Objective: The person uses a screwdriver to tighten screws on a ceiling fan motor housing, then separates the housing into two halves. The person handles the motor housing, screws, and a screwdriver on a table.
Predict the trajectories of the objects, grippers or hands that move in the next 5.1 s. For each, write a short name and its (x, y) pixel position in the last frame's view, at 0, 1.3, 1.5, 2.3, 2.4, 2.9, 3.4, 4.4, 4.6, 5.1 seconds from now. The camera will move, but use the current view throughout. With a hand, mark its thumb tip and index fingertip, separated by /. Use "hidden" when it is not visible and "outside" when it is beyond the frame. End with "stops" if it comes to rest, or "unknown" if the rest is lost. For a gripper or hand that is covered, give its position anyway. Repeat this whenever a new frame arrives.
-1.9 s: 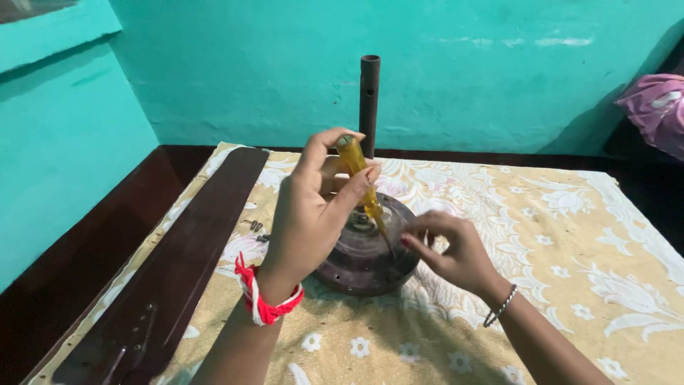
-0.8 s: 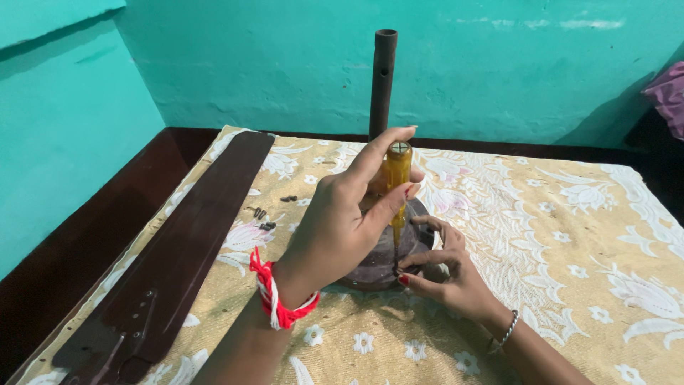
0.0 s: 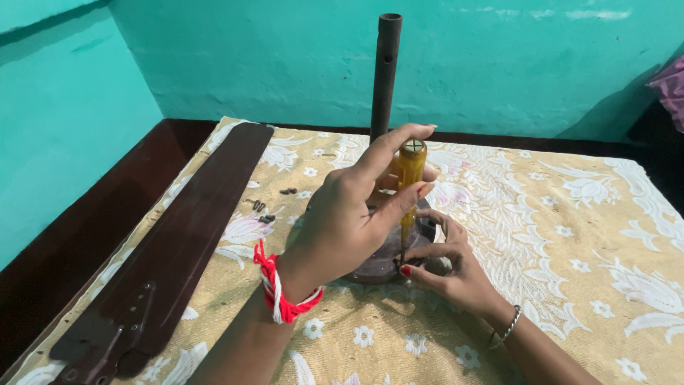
yellow-handled screwdriver: (408, 205) (435, 206) (433, 205) (432, 217) (430, 219) (444, 183) (438, 173) (436, 208) (433, 212) (434, 187)
left hand: (423, 190)/(429, 128) (478, 152)/(485, 138) (479, 145)/(478, 131) (474, 161)/(479, 132) (468, 153)/(481, 115) (483, 168)/(475, 124) (463, 168)/(469, 134) (476, 163)/(482, 134) (478, 163)/(475, 128) (469, 155)/(481, 110)
right hand: (407, 277)/(405, 262) (402, 277)/(403, 273) (400, 280)/(402, 274) (398, 279)/(411, 273) (400, 279)/(412, 273) (403, 281)/(411, 269) (405, 280)/(406, 271) (408, 287)/(405, 274) (407, 282)/(413, 273) (407, 283)/(407, 270)

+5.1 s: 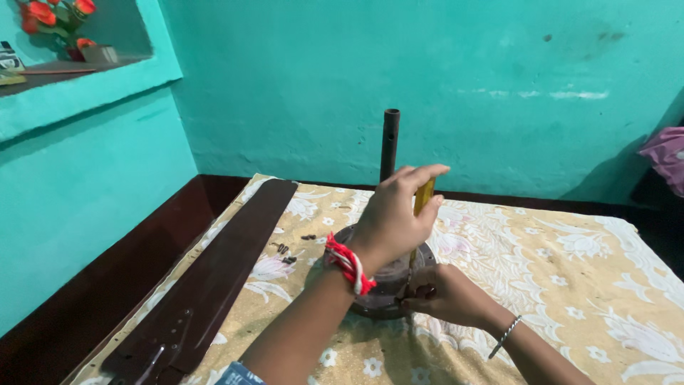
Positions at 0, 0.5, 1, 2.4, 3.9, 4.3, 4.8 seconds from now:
yellow-handled screwdriver: (420, 219) (418, 223) (418, 218) (419, 233) (447, 212) (418, 209) (409, 216)
left hand: (443, 197)/(449, 167) (440, 187)/(446, 166) (431, 202)/(435, 187) (446, 209)/(438, 180) (458, 214)/(472, 173) (437, 198)/(418, 181) (429, 214)/(417, 195)
right hand: (408, 308)/(408, 298) (406, 308)/(405, 299) (403, 298)/(409, 300) (409, 267)/(406, 267) (417, 267)/(411, 259) (405, 256)/(406, 249) (401, 265)/(406, 252)

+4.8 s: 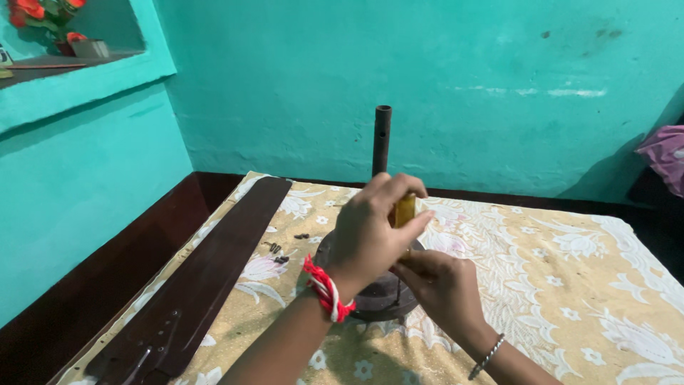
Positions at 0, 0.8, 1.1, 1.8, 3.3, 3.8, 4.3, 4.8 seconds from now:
yellow-handled screwdriver: (404, 219) (413, 218) (423, 217) (426, 228) (417, 241) (410, 244) stops
left hand: (424, 217)/(412, 198) (451, 215)/(446, 190) (442, 210)/(441, 192) (437, 216)/(452, 183) (432, 213)/(454, 195) (427, 212)/(447, 192) (423, 214)/(440, 191) (433, 206)/(444, 185)
right hand: (396, 268)/(402, 254) (403, 271)/(395, 263) (407, 263)/(412, 262) (409, 266)/(401, 261) (406, 272)/(404, 265) (401, 276)/(405, 274) (402, 284)/(399, 279) (403, 288)/(396, 280)

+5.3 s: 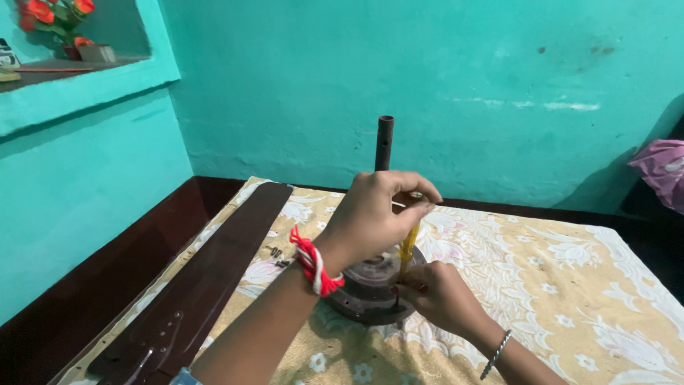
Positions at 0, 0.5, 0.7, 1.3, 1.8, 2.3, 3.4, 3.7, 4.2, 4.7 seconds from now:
yellow-handled screwdriver: (408, 242) (408, 239) (407, 242) (416, 210) (421, 211) (414, 233) (412, 234) (417, 200) (424, 230) (431, 211)
left hand: (438, 200)/(441, 196) (437, 204)/(435, 177) (431, 212)/(420, 201) (440, 197)/(438, 186) (444, 203)/(419, 197) (440, 208)/(423, 191) (441, 210)/(428, 184) (431, 201)/(443, 166) (443, 199)/(445, 187) (452, 207)/(460, 182)
right hand: (399, 291)/(394, 288) (398, 292)/(396, 291) (396, 294)/(395, 289) (398, 278)/(397, 269) (406, 272)/(403, 262) (403, 269)/(404, 266) (402, 281)/(397, 278) (404, 282)/(393, 279) (404, 275)/(401, 272) (409, 279)/(405, 280)

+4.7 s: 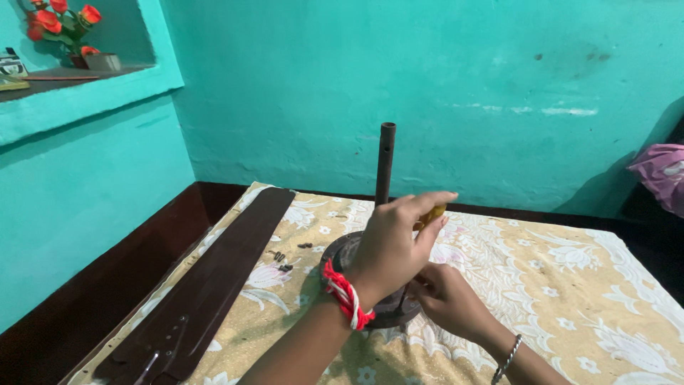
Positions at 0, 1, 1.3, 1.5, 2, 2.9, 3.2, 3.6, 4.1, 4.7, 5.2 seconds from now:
yellow-handled screwdriver: (431, 219) (427, 227) (418, 224) (411, 226) (386, 225) (263, 212) (237, 208) (211, 215) (261, 209) (326, 226) (325, 245)
small dark screw: (399, 311) (399, 311) (400, 306) (401, 306) (403, 300) (321, 279) (270, 286) (263, 304) hidden hidden hidden
left hand: (451, 216)/(458, 191) (448, 224)/(445, 198) (440, 232)/(435, 186) (431, 233)/(416, 191) (407, 227)/(387, 178) (277, 192)/(249, 157) (252, 198)/(225, 162) (225, 200)/(193, 169) (277, 198)/(250, 163) (333, 230)/(325, 225) (331, 251)/(323, 255)
right hand: (410, 286)/(406, 287) (413, 290)/(405, 291) (407, 312)/(400, 298) (407, 314)/(399, 303) (413, 305)/(401, 298) (329, 284)/(327, 278) (276, 291)/(275, 284) (276, 308)/(268, 302) (293, 302)/(287, 293) (405, 266)/(411, 251) (431, 267)/(420, 281)

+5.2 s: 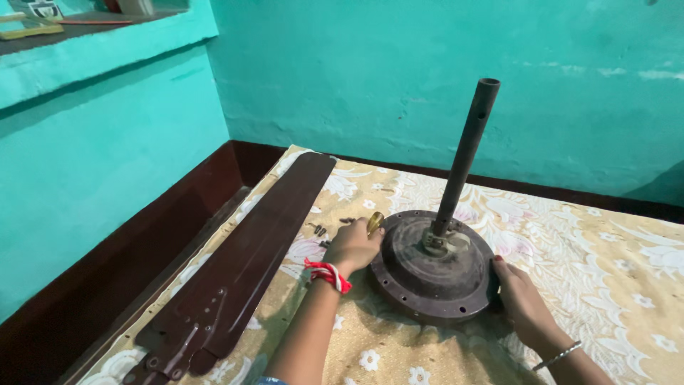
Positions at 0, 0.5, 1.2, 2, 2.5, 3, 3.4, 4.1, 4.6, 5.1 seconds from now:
yellow-handled screwdriver: (374, 222) (376, 230) (383, 233) (402, 173) (425, 211) (427, 217) (428, 218) (425, 222) (430, 223) (433, 223)
left hand: (381, 230)/(370, 234) (386, 235)/(372, 244) (392, 242)/(385, 239) (414, 175)/(394, 144) (432, 199)/(430, 161) (436, 202)/(442, 163) (436, 205)/(446, 168) (432, 209)/(446, 170) (435, 211)/(436, 146) (455, 219)/(456, 160)
right hand: (499, 258)/(480, 271) (489, 234)/(482, 250) (489, 235)/(490, 250) (442, 262)/(463, 220) (444, 261)/(468, 216) stops

